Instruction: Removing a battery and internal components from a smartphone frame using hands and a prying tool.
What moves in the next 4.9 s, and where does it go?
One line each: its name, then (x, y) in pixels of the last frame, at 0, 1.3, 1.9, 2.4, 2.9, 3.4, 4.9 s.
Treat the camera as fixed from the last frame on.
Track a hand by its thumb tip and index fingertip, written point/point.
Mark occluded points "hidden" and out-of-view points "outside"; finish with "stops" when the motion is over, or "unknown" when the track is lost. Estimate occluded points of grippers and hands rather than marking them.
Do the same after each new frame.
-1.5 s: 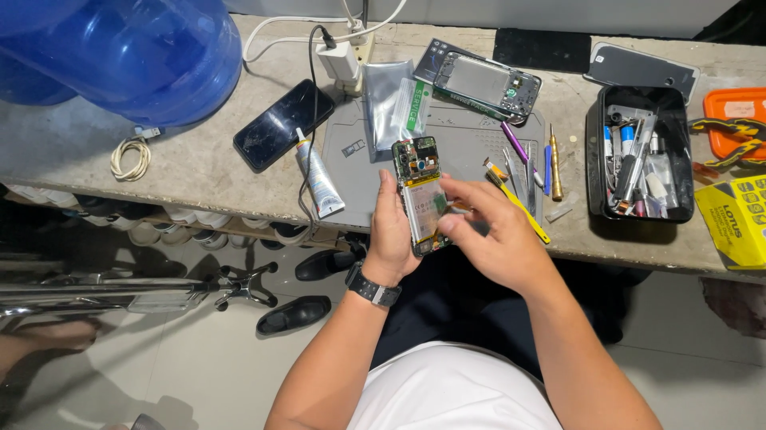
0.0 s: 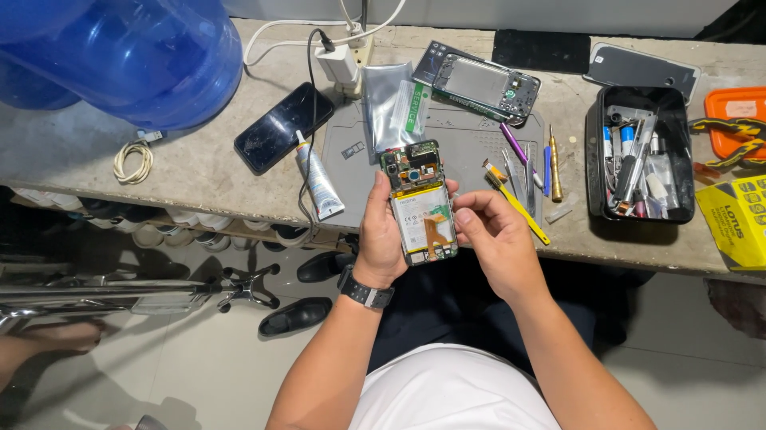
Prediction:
opened smartphone with exposed battery: (419, 203) (448, 198) (459, 210) (465, 216) (470, 216) (474, 217) (468, 221)
left hand: (380, 172)/(443, 172) (446, 200)/(455, 172) (465, 215)/(468, 189) (469, 221)/(473, 189) (475, 221)/(482, 190) (480, 222)/(490, 194) (472, 213)/(481, 194)
right hand: (461, 211)/(458, 203) (452, 223)/(459, 201) (489, 196)/(502, 166) (484, 199)/(505, 167) (481, 199)/(507, 169) (488, 198)/(515, 168) (484, 203)/(510, 172)

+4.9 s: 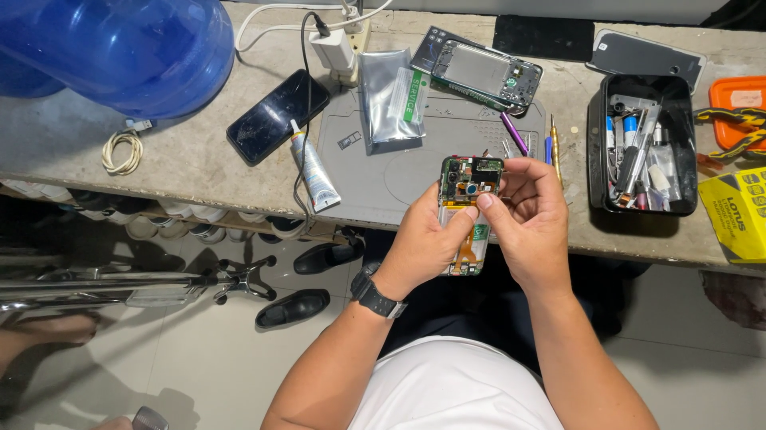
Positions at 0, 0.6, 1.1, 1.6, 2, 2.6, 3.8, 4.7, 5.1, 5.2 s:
left hand: (471, 204)/(480, 184) (474, 220)/(476, 182) (475, 213)/(478, 182) (477, 217)/(483, 187) (478, 219)/(485, 188) (474, 218)/(481, 187) (467, 207)/(476, 190) stops

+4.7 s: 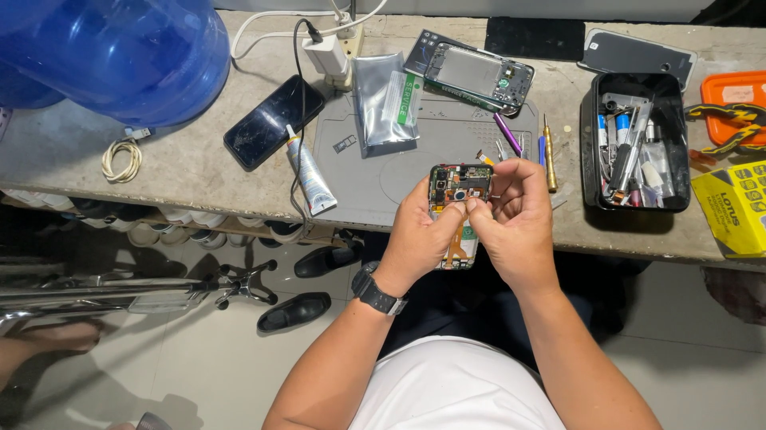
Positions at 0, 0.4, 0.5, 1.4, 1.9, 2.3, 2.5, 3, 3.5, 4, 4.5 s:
opened smartphone with exposed battery: (457, 215) (454, 215) (454, 216) (453, 217) (459, 217) (440, 203) (433, 200) (433, 202) (430, 193) (423, 193) (411, 191)
left hand: (459, 203)/(467, 188) (455, 205)/(465, 185) (456, 205)/(466, 184) (457, 207)/(466, 190) (465, 205)/(473, 188) (445, 191)/(445, 173) (442, 185)/(434, 168) (447, 187)/(435, 173) (445, 176)/(438, 165) (440, 191)/(445, 168) (414, 196)/(438, 154)
right hand: (469, 201)/(497, 167) (469, 203)/(493, 164) (467, 204)/(492, 166) (464, 207)/(491, 170) (471, 205)/(497, 167) (478, 196)/(494, 166) (466, 202)/(478, 175) (457, 218)/(461, 191) (458, 216)/(466, 178) (453, 215)/(465, 174) (451, 214)/(455, 180)

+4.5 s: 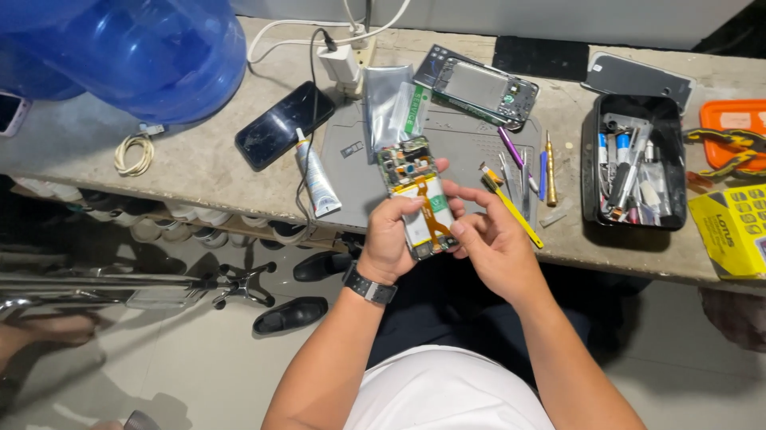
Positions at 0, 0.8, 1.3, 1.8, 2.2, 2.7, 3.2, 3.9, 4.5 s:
opened smartphone with exposed battery: (418, 198) (412, 180) (410, 178) (409, 176) (412, 179) (430, 176) (408, 186) (389, 200) (383, 193)
left hand: (420, 203)/(445, 164) (416, 180)/(436, 147) (413, 177)/(434, 146) (415, 176)/(433, 147) (381, 161)/(429, 143) (410, 161)/(436, 146) (376, 178)/(427, 164) (351, 183)/(399, 167) (356, 157)/(384, 153)
right hand: (456, 223)/(460, 190) (470, 206)/(458, 200) (449, 219)/(433, 210) (426, 224)/(430, 211) (417, 235)/(439, 199) (434, 222)/(437, 194) (415, 242)/(417, 218) (412, 246)/(406, 228) (434, 224)/(431, 203)

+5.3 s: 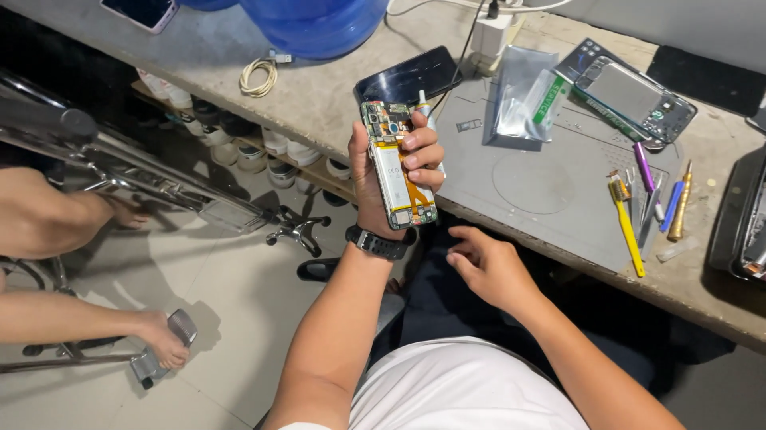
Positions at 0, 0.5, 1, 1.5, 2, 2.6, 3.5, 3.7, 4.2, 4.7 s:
opened smartphone with exposed battery: (399, 165) (362, 180) (402, 223) (398, 235) (380, 236) (393, 235) (407, 263) (397, 263) (406, 247) (386, 277)
black multi-head charging cable: (448, 91) (448, 91) (448, 91) (448, 91) (448, 91) (448, 91) (448, 91) (441, 185) (449, 213) (527, 209)
left hand: (354, 122)/(415, 116) (320, 141)/(377, 135) (391, 178)/(428, 190) (388, 186)/(425, 200) (371, 191)/(405, 200) (387, 196)/(412, 191) (395, 209)/(450, 215) (383, 210)/(443, 217) (403, 198)/(442, 208) (410, 251)/(421, 231)
right hand: (455, 256)/(453, 231) (443, 234)/(443, 223) (570, 246)/(564, 241) (595, 224)/(593, 220) (594, 224)/(592, 220) (596, 228)/(594, 224) (442, 267)/(448, 236) (460, 249)/(477, 244) (469, 246)/(465, 244) (523, 270)/(511, 268)

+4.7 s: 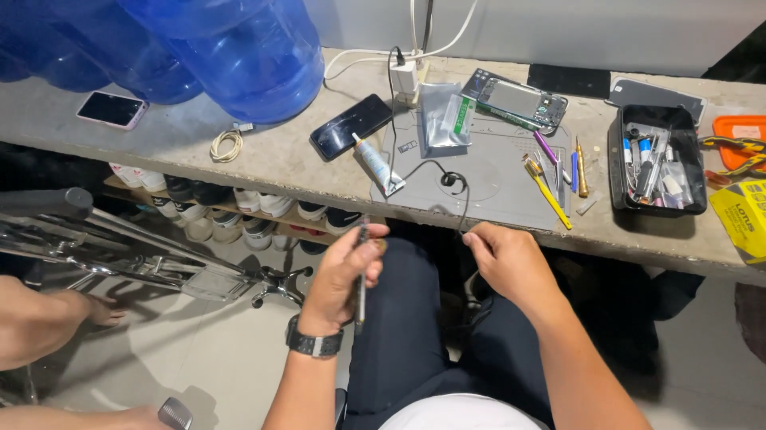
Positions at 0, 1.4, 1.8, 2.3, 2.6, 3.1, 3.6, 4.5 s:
opened smartphone with exposed battery: (363, 272) (374, 273) (432, 274) (382, 263) (382, 260) (396, 252) (416, 225) (407, 207)
black multi-head charging cable: (450, 180) (450, 245) (497, 228) (474, 221) (476, 197) (486, 247) (470, 238) (419, 271)
left hand: (376, 243)/(384, 230) (397, 248)/(396, 221) (459, 258)/(472, 242) (385, 242)/(412, 234) (390, 232)/(410, 230) (410, 220)/(419, 217) (398, 173)/(433, 193) (367, 170)/(420, 178)
right hand: (473, 241)/(466, 245) (502, 238)/(488, 237) (501, 245)/(500, 236) (552, 266)/(537, 238) (598, 225)/(573, 204) (563, 207)/(553, 210) (525, 212)/(509, 193) (446, 242)/(444, 236)

